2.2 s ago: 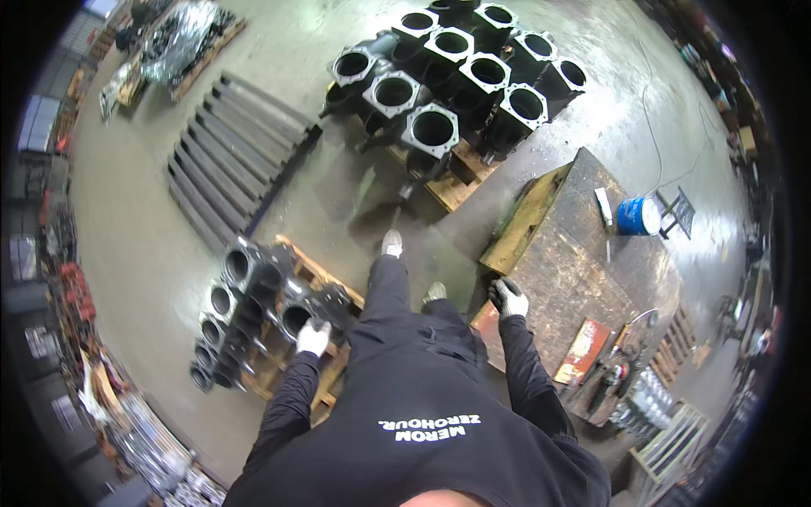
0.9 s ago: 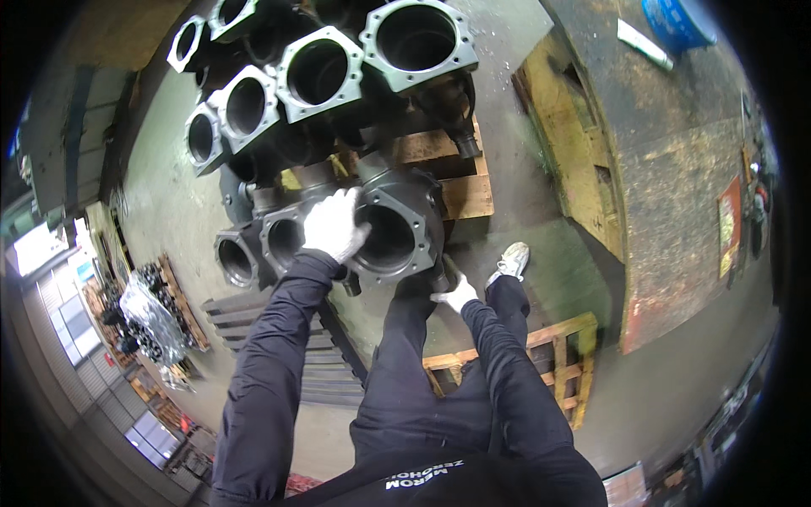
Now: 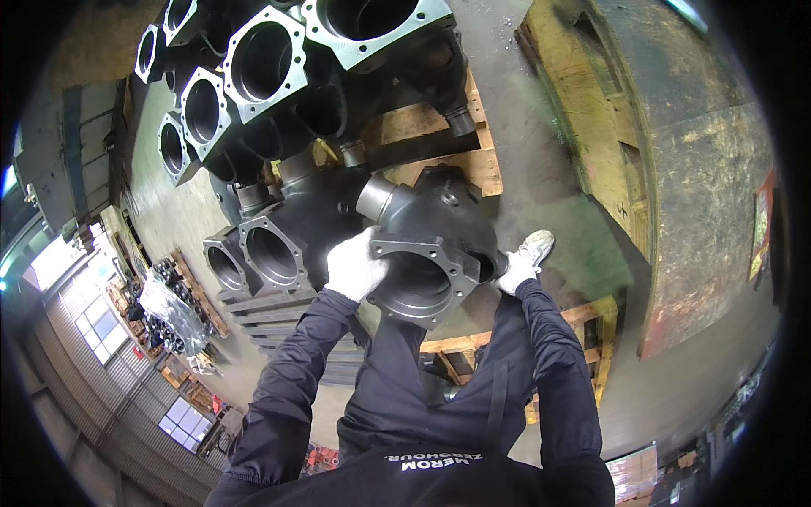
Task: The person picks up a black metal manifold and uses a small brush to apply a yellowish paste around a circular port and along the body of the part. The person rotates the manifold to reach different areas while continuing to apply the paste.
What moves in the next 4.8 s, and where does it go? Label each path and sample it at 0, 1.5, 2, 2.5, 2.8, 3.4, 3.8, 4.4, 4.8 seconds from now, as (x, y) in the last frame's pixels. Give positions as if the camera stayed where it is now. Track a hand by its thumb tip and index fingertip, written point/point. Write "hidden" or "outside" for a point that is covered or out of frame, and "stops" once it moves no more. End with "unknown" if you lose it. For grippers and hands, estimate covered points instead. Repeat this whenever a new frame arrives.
black metal manifold: (428, 243) (689, 393) (729, 332) (750, 324) (754, 267) hidden hidden hidden hidden
small putty knife (paste applicator): hidden (765, 276) (765, 276) (765, 276) (765, 276) (765, 276) (765, 276) (761, 283) (745, 330)
left hand: (381, 256)/(379, 228) (692, 200)/(664, 204) (693, 160)/(675, 173) unknown
right hand: (497, 284)/(506, 261) (672, 407)/(678, 398) (695, 389)/(701, 377) (717, 347)/(716, 339) (707, 332)/(705, 323) (688, 364)/(688, 339) (742, 276)/(753, 263) (742, 285)/(748, 273) (736, 313)/(738, 299)

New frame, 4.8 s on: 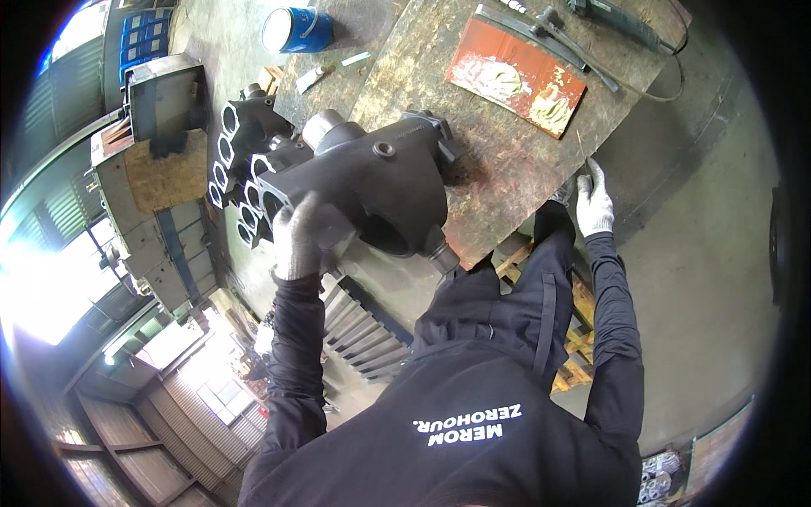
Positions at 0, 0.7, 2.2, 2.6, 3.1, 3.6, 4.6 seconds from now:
black metal manifold: (367, 188) (343, 192) (354, 193) (354, 194) (353, 195) (346, 193) (342, 196)
small putty knife (paste applicator): (569, 185) (588, 147) (547, 145) (545, 152) (407, 146) (382, 151) (373, 156)
left hand: (307, 198)/(308, 191) (266, 208)/(271, 205) (262, 219)/(270, 218) (268, 221)/(272, 217) (274, 225)/(279, 223) (276, 229)/(280, 225) (281, 229)/(287, 225)
right hand: (582, 176)/(591, 159) (590, 157)/(596, 144) (542, 155)/(550, 142) (560, 162)/(550, 152) (433, 162)/(430, 155) (412, 169)/(404, 157) (405, 176)/(395, 161)

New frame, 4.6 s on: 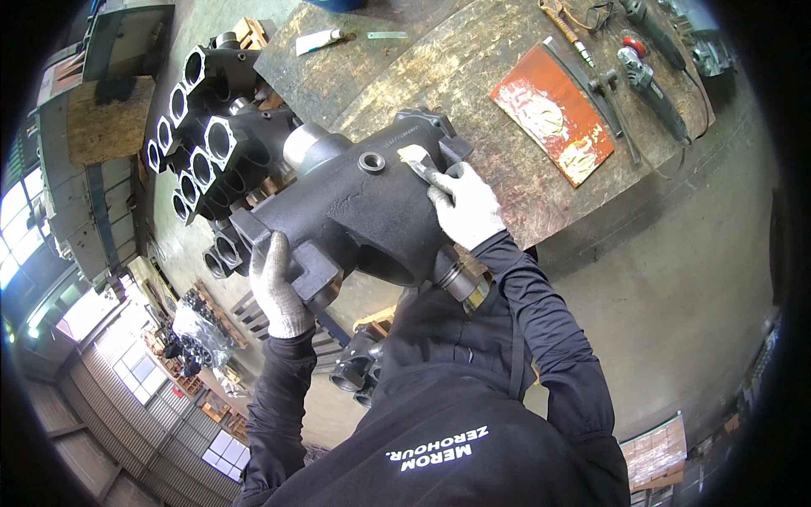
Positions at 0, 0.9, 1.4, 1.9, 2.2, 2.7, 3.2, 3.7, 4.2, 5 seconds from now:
small putty knife (paste applicator): (424, 170) (421, 186) (440, 172) (438, 155) (439, 157) (406, 185) (429, 175) (432, 168) (414, 187) (586, 177)
left hand: (275, 239)/(280, 231) (275, 238)/(279, 229) (270, 243)/(275, 234) (261, 247)/(265, 238) (263, 248)/(266, 238) (267, 247)/(270, 238) (268, 245)/(270, 237) (271, 246)/(274, 235) (273, 244)/(277, 235) (244, 250)/(256, 239)
right hand: (435, 194)/(426, 173) (428, 210)/(416, 184) (445, 188)/(439, 168) (448, 179)/(444, 163) (452, 182)/(445, 165) (422, 211)/(415, 193) (436, 198)/(427, 175) (441, 191)/(435, 172) (420, 209)/(417, 192) (580, 188)/(587, 167)

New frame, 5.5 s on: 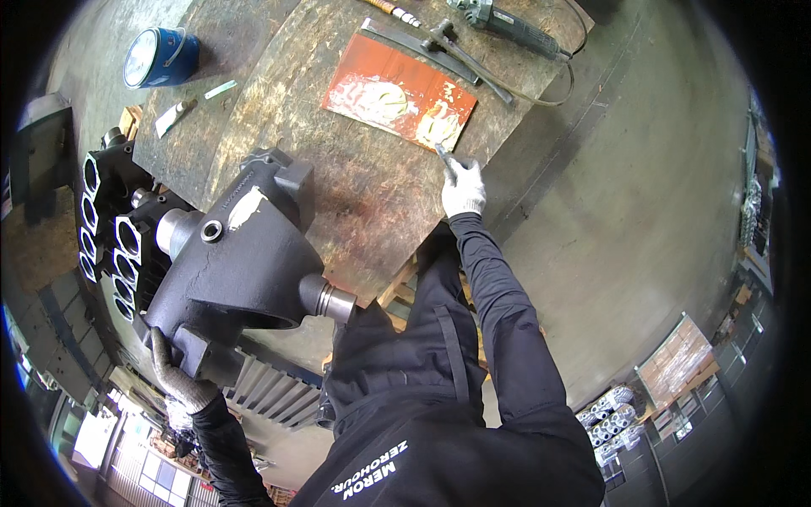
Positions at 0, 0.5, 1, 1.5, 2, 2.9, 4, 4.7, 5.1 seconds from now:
black metal manifold: (238, 264) (238, 265) (234, 263) (223, 273) (222, 278) (219, 282) (208, 288) stops
small putty knife (paste applicator): (444, 156) (432, 157) (418, 167) (280, 218) (273, 217) (271, 211) (246, 255) (243, 269) (228, 299)
left hand: (153, 337)/(160, 325) (151, 334)/(160, 321) (152, 332)/(163, 320) (169, 327)/(170, 318) (184, 330)/(184, 323) stops
right hand: (447, 173)/(445, 154) (426, 168)/(431, 159) (426, 165)/(420, 158) (309, 235)/(298, 222) (291, 233)/(285, 223) (289, 224)/(280, 213) (264, 275)/(261, 258) (263, 291)/(251, 274) (260, 316)/(237, 301)

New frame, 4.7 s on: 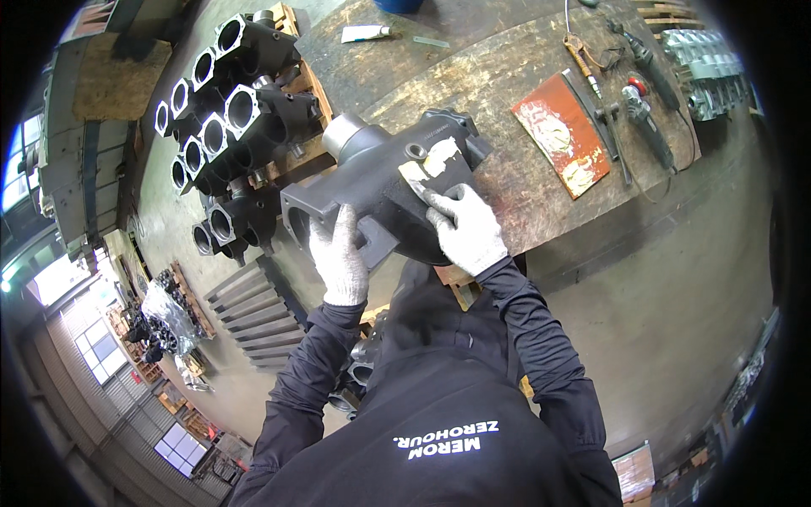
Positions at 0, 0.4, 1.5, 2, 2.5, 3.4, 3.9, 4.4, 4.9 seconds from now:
small putty knife (paste applicator): (422, 190) (404, 206) (565, 200) (539, 204) (425, 187) (423, 180) (408, 191) (390, 207) (386, 205)
left hand: (344, 209)/(333, 199) (340, 211)/(334, 201) (281, 221)/(287, 211) (312, 210)/(317, 209) (327, 201)/(334, 195) (327, 199)/(335, 193) (327, 199)/(335, 195) (323, 195)/(334, 192) (319, 191)/(330, 190)
right hand: (430, 217)/(425, 198) (425, 235)/(413, 211) (565, 209)/(567, 202) (545, 207)/(534, 198) (432, 207)/(435, 194) (432, 201)/(434, 187) (419, 217)/(418, 199) (409, 239)/(406, 215) (403, 238)/(399, 212)

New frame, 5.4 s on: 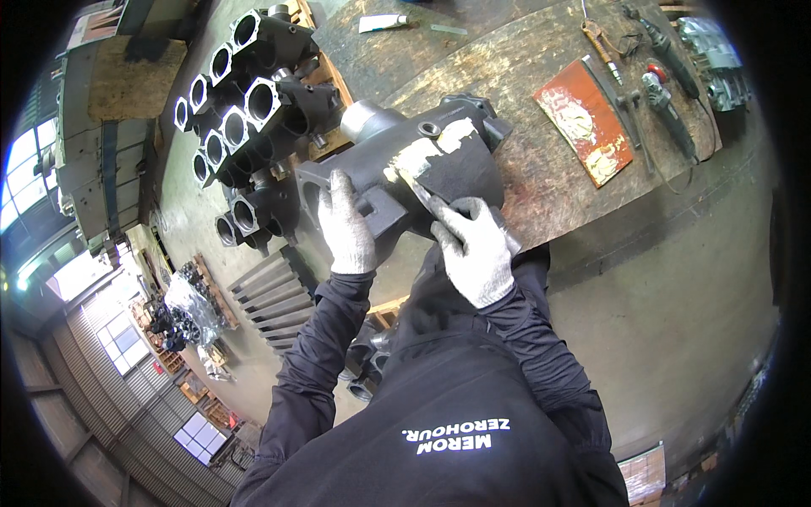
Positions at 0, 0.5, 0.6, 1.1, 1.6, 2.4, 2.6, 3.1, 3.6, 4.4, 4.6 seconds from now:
small putty knife (paste applicator): (422, 194) (412, 198) (420, 208) (451, 183) (448, 178) (431, 174) (454, 184) (447, 179) (428, 201) (444, 170) (451, 169)
left hand: (336, 176)/(347, 176) (338, 177)/(347, 176) (336, 177)/(345, 175) (334, 184)/(342, 179) (334, 204)/(341, 199) (336, 207)/(341, 202) stops
right hand: (437, 232)/(437, 206) (433, 235)/(423, 208) (440, 238)/(429, 210) (467, 221)/(466, 194) (465, 206)/(456, 180) (456, 201)/(445, 182) (475, 207)/(462, 183) (464, 205)/(453, 182) (445, 227)/(432, 202) (463, 193)/(451, 170) (471, 195)/(459, 170)

